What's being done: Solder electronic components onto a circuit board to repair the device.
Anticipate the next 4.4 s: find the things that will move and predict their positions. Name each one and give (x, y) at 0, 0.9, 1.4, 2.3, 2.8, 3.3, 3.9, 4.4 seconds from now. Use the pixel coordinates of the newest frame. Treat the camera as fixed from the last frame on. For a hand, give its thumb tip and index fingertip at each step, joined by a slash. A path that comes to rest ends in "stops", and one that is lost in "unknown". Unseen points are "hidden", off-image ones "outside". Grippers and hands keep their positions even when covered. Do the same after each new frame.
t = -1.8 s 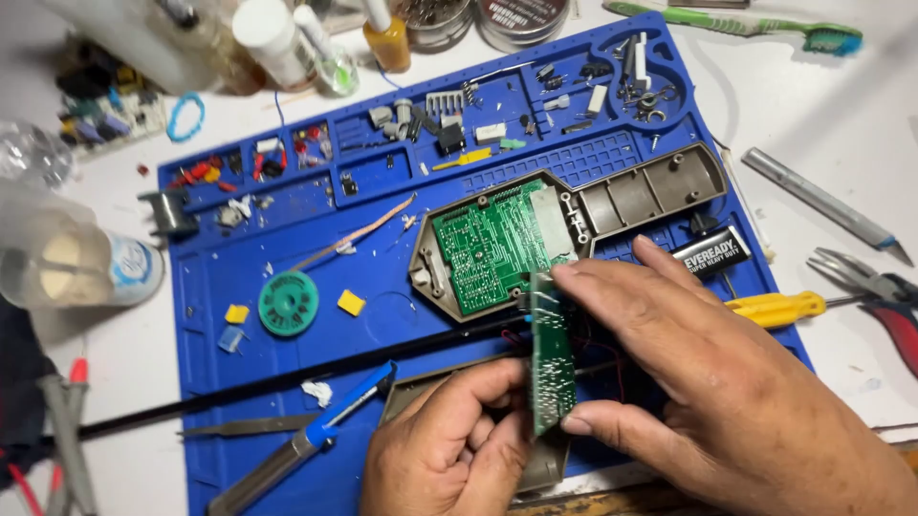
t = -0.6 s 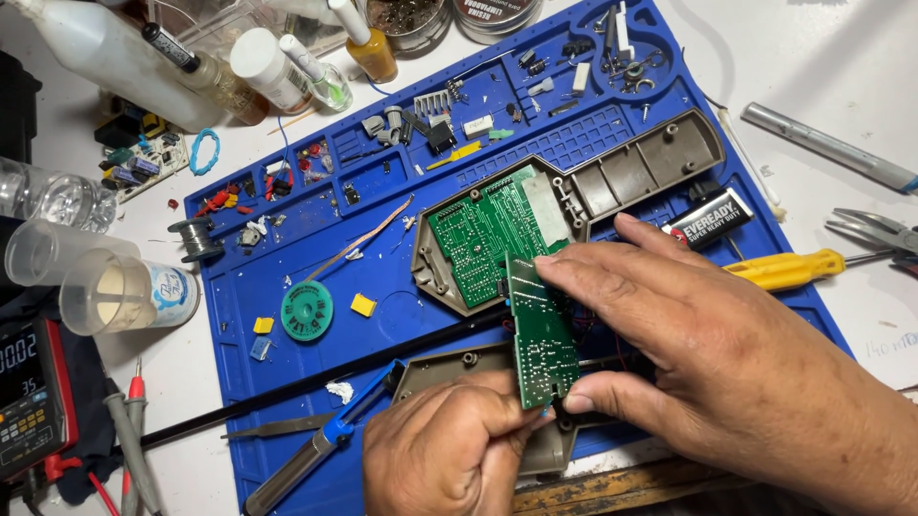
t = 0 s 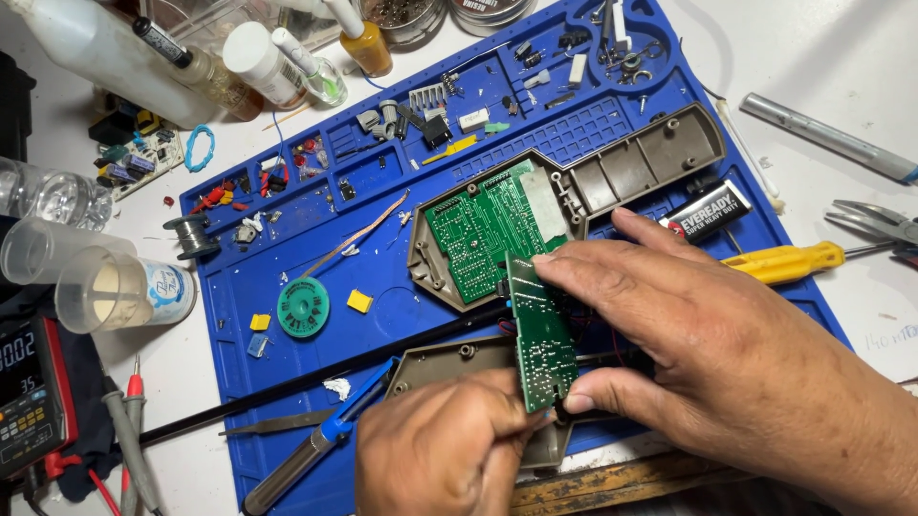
green circuit board with chips and wires: (541, 333) (540, 337) (549, 342) (600, 330) (613, 326) (605, 336) (609, 339) (603, 322)
small bright blue box capacitor: (548, 409) (556, 404) (559, 396) (565, 384) (581, 388) (597, 393) (598, 394) (580, 380)
left hand: (521, 398)/(530, 426) (555, 385)/(526, 435) (542, 415)/(540, 408) (549, 393)/(552, 366) (570, 401)/(550, 409) (613, 399)/(564, 389) (605, 420)/(576, 370) (580, 392)/(571, 357)
right hand: (567, 406)/(537, 268) (568, 407)/(539, 265) (574, 410)/(541, 259) (577, 390)/(574, 237) (580, 395)/(578, 245) (577, 427)/(578, 255) (565, 418)/(585, 237) (580, 405)/(598, 237)

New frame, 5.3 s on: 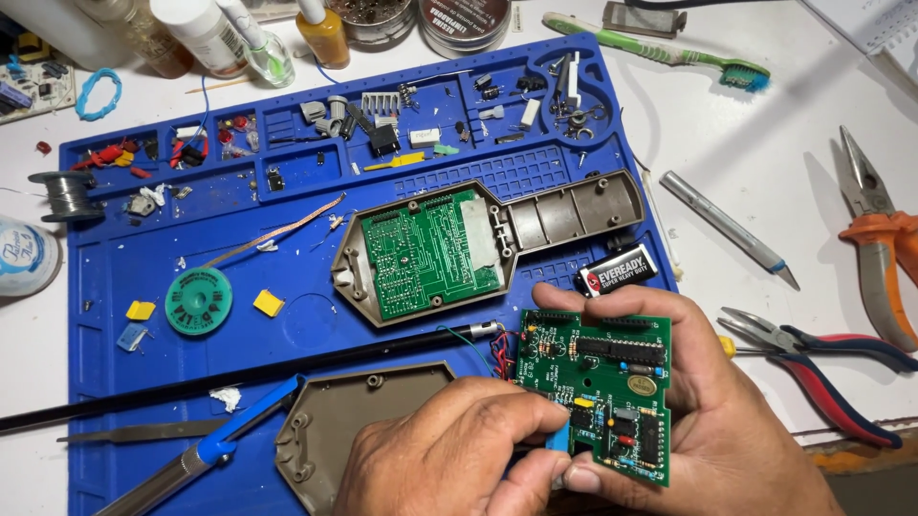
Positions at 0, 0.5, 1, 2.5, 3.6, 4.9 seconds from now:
green circuit board with chips and wires: (595, 390) (589, 399) (582, 399) (580, 396) (585, 377) (550, 297)
small bright blue box capacitor: (558, 437) (549, 444) (543, 441) (549, 438) (564, 454) (552, 386)
left hand: (553, 456)/(552, 416) (541, 465)/(543, 418) (543, 463)/(545, 433) (536, 453)/(549, 427) (559, 452)/(558, 444) (552, 398)/(538, 381)
right hand: (576, 469)/(590, 315) (566, 484)/(587, 321) (564, 473)/(586, 320) (548, 461)/(586, 305) (652, 486)/(693, 316) unknown

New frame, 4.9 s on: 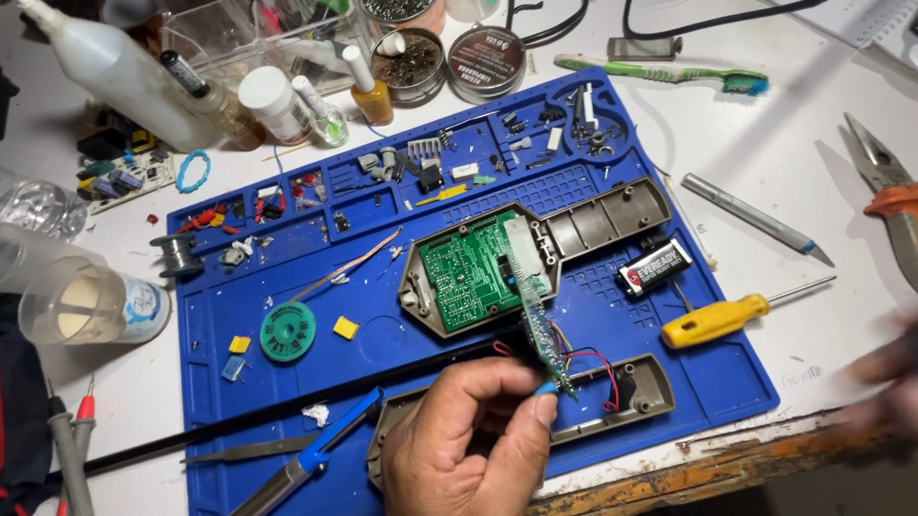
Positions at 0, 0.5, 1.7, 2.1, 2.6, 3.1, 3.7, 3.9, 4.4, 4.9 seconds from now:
green circuit board with chips and wires: (536, 312) (510, 317) (510, 347) (508, 353) (504, 348) (504, 345) (531, 371) (532, 386) (604, 389) (596, 401)
bent-nose pliers with red and black handles: hidden (628, 426) (608, 438) (599, 425) (693, 402) (798, 293) (742, 323) stops
left hand: (547, 398)/(534, 385) (548, 399)/(533, 400) (566, 400)/(548, 416) (556, 401)/(543, 424) (543, 403)/(524, 399) (532, 408)/(521, 398) (529, 459)/(542, 441) (515, 458)/(536, 457) (546, 453)/(544, 436) (559, 477)/(547, 444)

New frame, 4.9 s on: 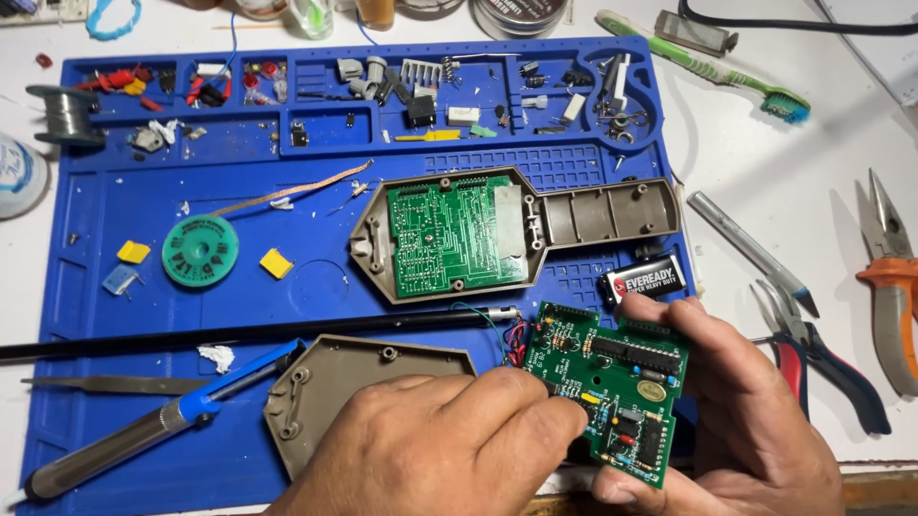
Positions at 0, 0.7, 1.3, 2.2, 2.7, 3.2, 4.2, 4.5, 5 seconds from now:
green circuit board with chips and wires: (605, 387) (584, 390) (585, 387) (591, 386) (586, 385) (586, 384) (580, 389) stops
small bright blue box capacitor: hidden hidden hidden (547, 435) (538, 436) (549, 455) (541, 420) (543, 427) (543, 429)
left hand: (571, 457)/(565, 422) (565, 462)/(555, 445) (539, 460)/(544, 455) (510, 425)/(533, 418) (536, 449)/(534, 427) (542, 466)/(543, 434) (536, 449)/(542, 384) (536, 441)/(540, 396) (536, 443)/(542, 406)
right hand: (610, 497)/(676, 312) (577, 479)/(655, 313) (579, 480)/(656, 305) (584, 476)/(658, 306) (579, 467)/(654, 303) (578, 469)/(652, 305) (570, 484)/(647, 311) (570, 486)/(651, 311) (568, 488)/(655, 313)

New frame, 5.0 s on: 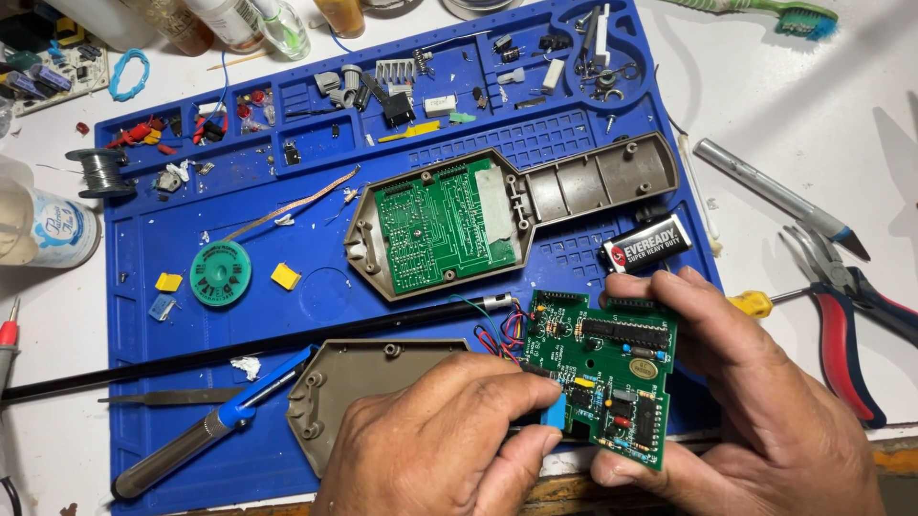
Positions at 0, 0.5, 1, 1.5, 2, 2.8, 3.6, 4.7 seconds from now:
green circuit board with chips and wires: (598, 373) (595, 377) (593, 379) (592, 380) (592, 381) (594, 383) (596, 387) (617, 376)
left hand: (549, 426)/(549, 387) (546, 432)/(555, 394) (547, 434)/(553, 400) (548, 439)/(545, 405) (547, 442)/(547, 406) (554, 440)/(561, 405) (570, 452)/(556, 392) (528, 410)/(540, 390)
right hand: (595, 469)/(670, 276) (596, 470)/(671, 272) (598, 472)/(671, 273) (599, 477)/(663, 277) (599, 479)/(662, 278) (599, 484)/(663, 280) (608, 483)/(662, 300) (609, 446)/(716, 346)

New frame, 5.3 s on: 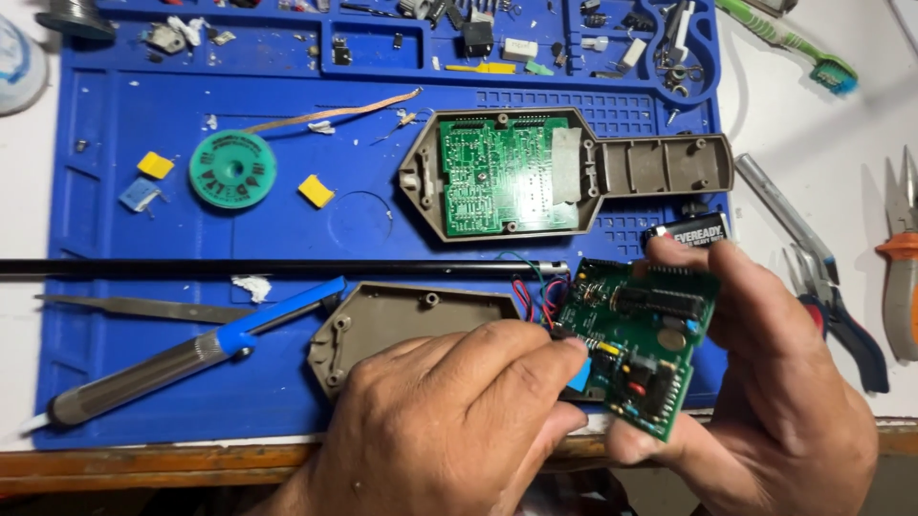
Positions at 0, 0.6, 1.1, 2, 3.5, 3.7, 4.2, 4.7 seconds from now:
green circuit board with chips and wires: (634, 341) (550, 297) (531, 302) (520, 303) stops
left hand: (572, 397)/(573, 348) (529, 373)/(535, 322) (509, 363)/(510, 315) (488, 353)/(471, 268) stops
right hand: (613, 446)/(724, 256) (563, 403)/(660, 245) (549, 402)/(611, 282) (543, 399)/(597, 293) (538, 410)/(595, 291) stops

